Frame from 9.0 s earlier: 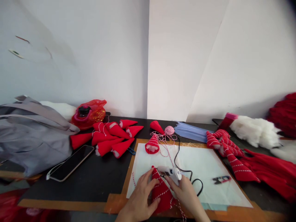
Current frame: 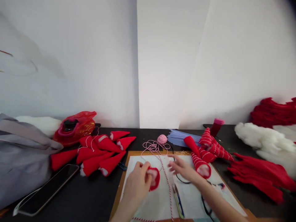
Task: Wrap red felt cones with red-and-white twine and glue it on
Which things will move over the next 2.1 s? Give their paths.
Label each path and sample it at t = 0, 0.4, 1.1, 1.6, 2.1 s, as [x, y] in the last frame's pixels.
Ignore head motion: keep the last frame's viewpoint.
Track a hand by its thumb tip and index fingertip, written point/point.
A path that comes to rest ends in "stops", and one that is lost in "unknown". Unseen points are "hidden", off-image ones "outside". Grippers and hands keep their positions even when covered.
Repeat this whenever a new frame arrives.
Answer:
twine-wrapped red felt cone: [152, 178] [207, 142] [184, 153] stops
red felt cone: [191, 145] [191, 145] [164, 162] [109, 217] outside
red-and-white twine: [169, 190] [169, 190] [169, 190] [154, 218] [170, 204]
left hand: [147, 174]/[152, 167] [154, 193]/[156, 181] [160, 192]/[160, 172] [114, 185]/[109, 181] [116, 203]/[112, 194]
right hand: [171, 160]/[169, 157] [198, 144]/[201, 134] [171, 164]/[172, 159] [147, 208]/[147, 200] [183, 183]/[184, 180]

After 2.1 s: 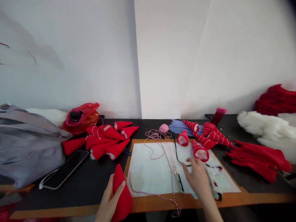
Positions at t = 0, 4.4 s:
red felt cone: [121, 194] [109, 194]
red-and-white twine: [172, 182] [171, 172]
left hand: [124, 180]/[120, 173] [112, 178]/[109, 171]
right hand: [183, 165]/[185, 163] [170, 175]/[171, 173]

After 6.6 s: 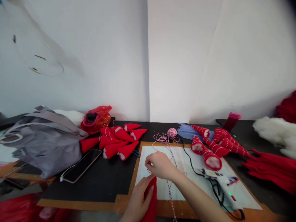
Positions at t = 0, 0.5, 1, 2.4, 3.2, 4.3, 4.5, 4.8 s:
red felt cone: [150, 199] [151, 199] [150, 198] [154, 191] [166, 178] [168, 184] stops
red-and-white twine: [169, 186] [167, 184] [162, 180] [141, 192] [164, 178] [161, 173] stops
left hand: [152, 186]/[157, 175] [151, 187]/[155, 174] [150, 192]/[154, 181] [148, 179]/[140, 175] [166, 188]/[169, 198] [159, 182]/[160, 195] [157, 180]/[158, 190] [158, 181]/[160, 190]
right hand: [151, 164]/[146, 169] [150, 164]/[146, 167] [147, 165]/[143, 166] [156, 209]/[155, 193] [167, 189]/[168, 169] [166, 191]/[169, 170] [169, 196]/[170, 173] [173, 190]/[166, 174]

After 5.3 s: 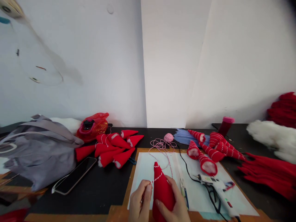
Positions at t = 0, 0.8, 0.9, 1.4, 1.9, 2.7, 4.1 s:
red-and-white twine: [155, 179] [157, 182] [157, 181] [161, 184] [160, 185] [162, 186] [162, 188]
left hand: [150, 185]/[153, 194] [155, 184]/[157, 195] [154, 184]/[156, 195] [160, 188]/[162, 197] [157, 187]/[159, 198] [157, 188]/[159, 199] [159, 191]/[160, 202]
right hand: [160, 199]/[164, 177] [164, 201]/[162, 181] [170, 200]/[164, 180] [167, 196]/[164, 180] [169, 195]/[166, 185] [169, 200]/[167, 181] [174, 195]/[171, 182]

